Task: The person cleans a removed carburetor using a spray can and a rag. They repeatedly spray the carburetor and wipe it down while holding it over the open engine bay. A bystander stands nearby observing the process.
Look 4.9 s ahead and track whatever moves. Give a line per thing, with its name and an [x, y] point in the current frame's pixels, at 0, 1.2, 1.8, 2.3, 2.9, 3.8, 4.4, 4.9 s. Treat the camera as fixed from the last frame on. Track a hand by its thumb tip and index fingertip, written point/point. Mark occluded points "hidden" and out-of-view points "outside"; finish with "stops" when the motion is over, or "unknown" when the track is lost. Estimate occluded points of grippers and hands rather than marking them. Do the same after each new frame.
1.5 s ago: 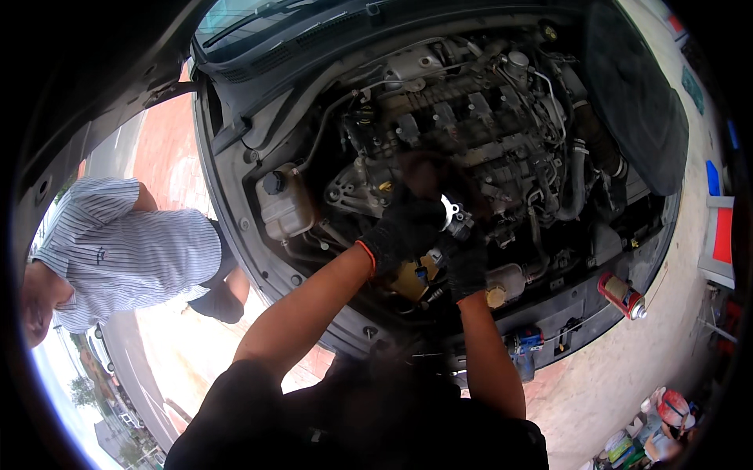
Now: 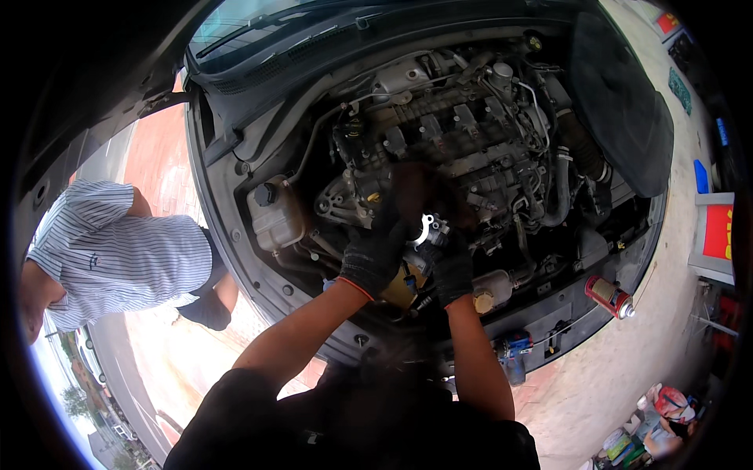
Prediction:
dark brown rag: [421, 194] [422, 194] [417, 199] [397, 193] [425, 196] [422, 199] [423, 199] [427, 192]
left hand: [393, 254]/[404, 230] [425, 264]/[432, 241] [391, 258]/[393, 234] [378, 240]/[387, 241] [412, 252]/[426, 235] [397, 263]/[397, 229] [398, 257]/[399, 241] [405, 251]/[418, 230]
right hand: [423, 247]/[436, 223] [429, 246]/[441, 230] [410, 251]/[432, 231] [433, 246]/[441, 228] [431, 251]/[440, 230] [406, 252]/[429, 239] [418, 252]/[434, 237] [425, 247]/[438, 230]

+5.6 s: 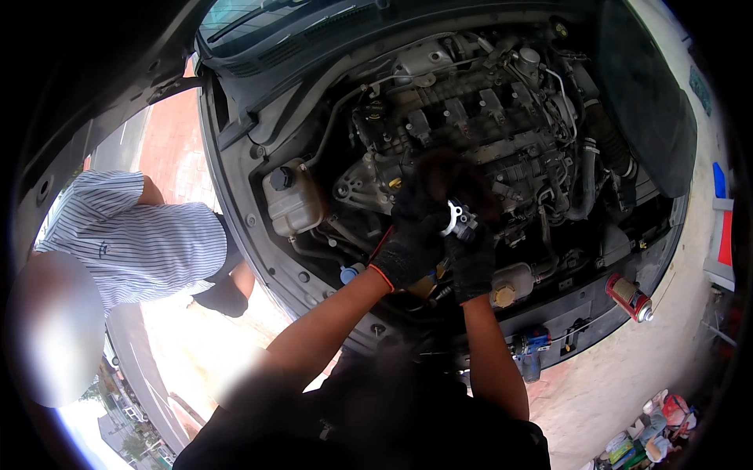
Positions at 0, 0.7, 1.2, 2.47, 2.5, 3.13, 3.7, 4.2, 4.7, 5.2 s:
silver metal carburetor (throttle body): [458, 220] [457, 228] [455, 232] [437, 198] stops
dark brown rag: [449, 179] [451, 181] [450, 182] [424, 170] [424, 167] [419, 179] stops
red spray can: [628, 297] [628, 297] [628, 297] [628, 297] [628, 297] [626, 281] [474, 266] [471, 249] [487, 254] [504, 231]
left hand: [439, 229]/[446, 205] [450, 206]/[457, 186] [446, 214]/[452, 203] [444, 249]/[448, 243] [443, 250]/[447, 242] [374, 302]/[377, 293] [370, 280]/[372, 280] [378, 269]/[382, 265] [364, 275]/[370, 269] [368, 275]/[371, 265]
right hand: [442, 232]/[459, 217] [445, 242]/[461, 220] [448, 238]/[464, 217] [488, 237]/[495, 225] [507, 251]/[514, 238] [635, 280]/[653, 283] [457, 254]/[479, 210] [441, 235]/[436, 193] [448, 233]/[458, 186] [451, 204]/[464, 166]

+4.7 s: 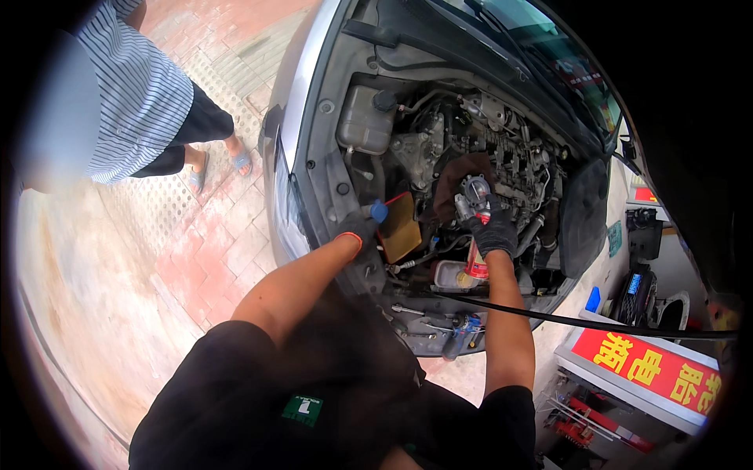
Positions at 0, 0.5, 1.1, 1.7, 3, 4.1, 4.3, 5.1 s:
silver metal carburetor (throttle body): [474, 194] [474, 194] [474, 194] [474, 194] [474, 194] [474, 195] [479, 198] [482, 208]
dark brown rag: [459, 180] [459, 180] [459, 180] [459, 180] [459, 180] [460, 168] [467, 171] [483, 180]
red spray can: [479, 244] [498, 235] [466, 242] [476, 239] [523, 332] [528, 315] stops
left hand: [383, 218]/[376, 216] [382, 219]/[378, 214] [378, 221]/[375, 222] [371, 213]/[363, 228] [339, 231]/[334, 227] [432, 188]/[420, 179] [438, 177]/[433, 170] [460, 173]/[462, 162]
right hand: [472, 218]/[490, 195] [488, 202]/[499, 187] [476, 218]/[492, 203] [473, 213]/[493, 192] [525, 329]/[537, 344] [458, 209]/[463, 202] [462, 204]/[464, 201] [465, 216]/[470, 211]

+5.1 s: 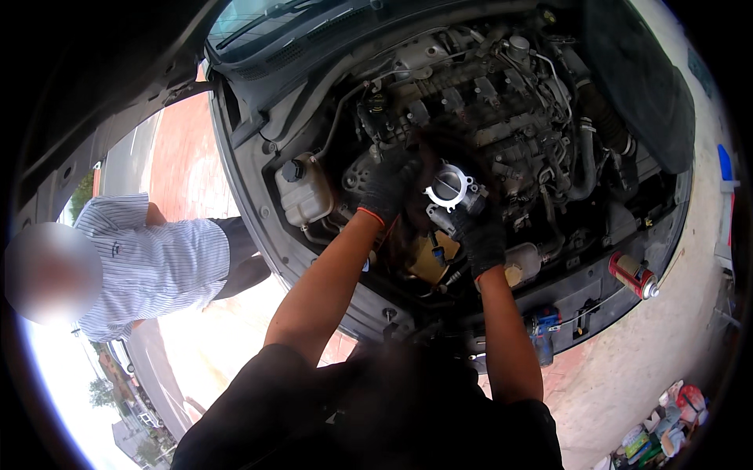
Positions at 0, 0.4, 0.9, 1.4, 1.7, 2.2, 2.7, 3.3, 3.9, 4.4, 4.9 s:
silver metal carburetor (throttle body): [452, 193] [449, 190] [449, 190] [447, 188] [453, 193] [454, 196] [462, 190] [496, 204] [492, 198] [454, 198] [408, 215]
dark brown rag: [441, 153] [441, 153] [445, 152] [445, 152] [450, 154] [444, 158] [412, 170] [420, 170] [349, 93] [435, 126] [422, 127]
left hand: [417, 164]/[415, 148] [433, 164]/[433, 148] [432, 183]/[434, 170] [436, 198]/[432, 179] [447, 187]/[440, 173] [433, 184]/[432, 171] [368, 171]/[369, 156] [371, 150]/[369, 143] [313, 33]/[341, 22] [370, 138]/[368, 131] [416, 229]/[426, 221]
right hand: [452, 208]/[470, 190] [451, 205]/[471, 184] [437, 214]/[466, 187] [448, 208]/[473, 185] [447, 213]/[467, 187] [445, 219]/[467, 188] [471, 209]/[482, 194] [516, 216]/[498, 198] [507, 213]/[495, 199] [468, 218]/[490, 189] [421, 262]/[425, 235]

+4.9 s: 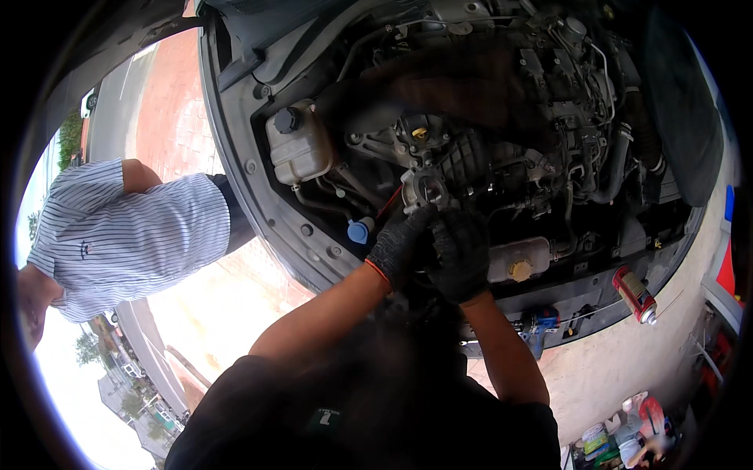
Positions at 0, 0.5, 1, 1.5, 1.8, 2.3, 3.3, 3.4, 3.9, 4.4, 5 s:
silver metal carburetor (throttle body): [426, 194] [428, 205] [427, 207] [426, 208] [425, 210] [429, 207] [425, 203] [425, 205] stops
dark brown rag: [445, 92] [445, 92] [445, 92] [445, 92] [445, 92] [452, 87] [465, 114] [467, 115] [464, 117] [463, 118] [466, 123]
left hand: [429, 207]/[439, 196] [436, 230]/[435, 206] [446, 238]/[439, 220] [424, 249]/[422, 236] [430, 253]/[424, 240] [447, 239]/[438, 224] [451, 229]/[444, 225] [454, 231]/[444, 223] [452, 233]/[442, 220] [452, 245]/[443, 226] [447, 245]/[443, 238]
right hand: [430, 245]/[440, 217] [462, 229]/[465, 210] [545, 274]/[546, 262] [557, 181]/[572, 173] [541, 111]/[560, 112] [509, 98]/[521, 91] [460, 205]/[455, 192] [457, 217]/[450, 201] [442, 223]/[435, 191] [439, 219]/[437, 206] [444, 226]/[438, 210]

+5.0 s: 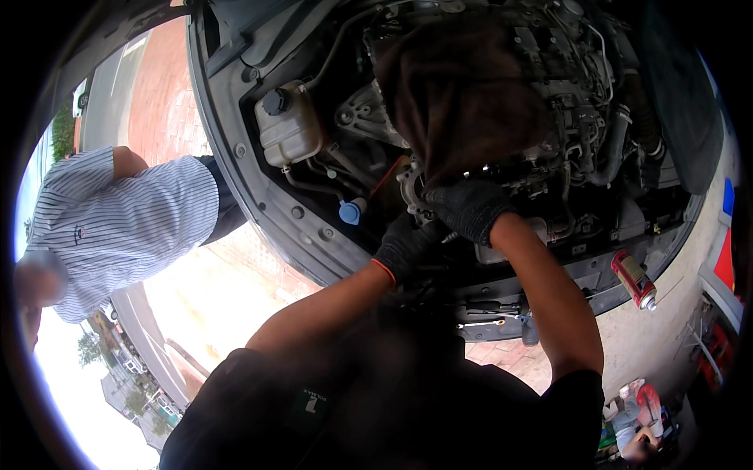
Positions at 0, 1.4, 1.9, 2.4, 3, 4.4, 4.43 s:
silver metal carburetor (throttle body): [415, 189] [420, 172] [407, 162] [408, 156] [410, 153] [424, 158] [425, 157]
dark brown rag: [459, 100] [458, 86] [469, 101] [469, 101] [469, 101] [466, 83] [465, 81]
left hand: [441, 225]/[438, 219] [440, 206]/[423, 195] [424, 198]/[415, 184] [428, 189]/[413, 172] [424, 181]/[419, 172] [439, 200]/[427, 176] [439, 200]/[425, 176]
right hand: [438, 205]/[432, 190] [439, 179]/[445, 166] [504, 291]/[514, 283] [493, 318]/[495, 315] [476, 198]/[487, 188] [435, 132]/[455, 143] [434, 135]/[453, 147]

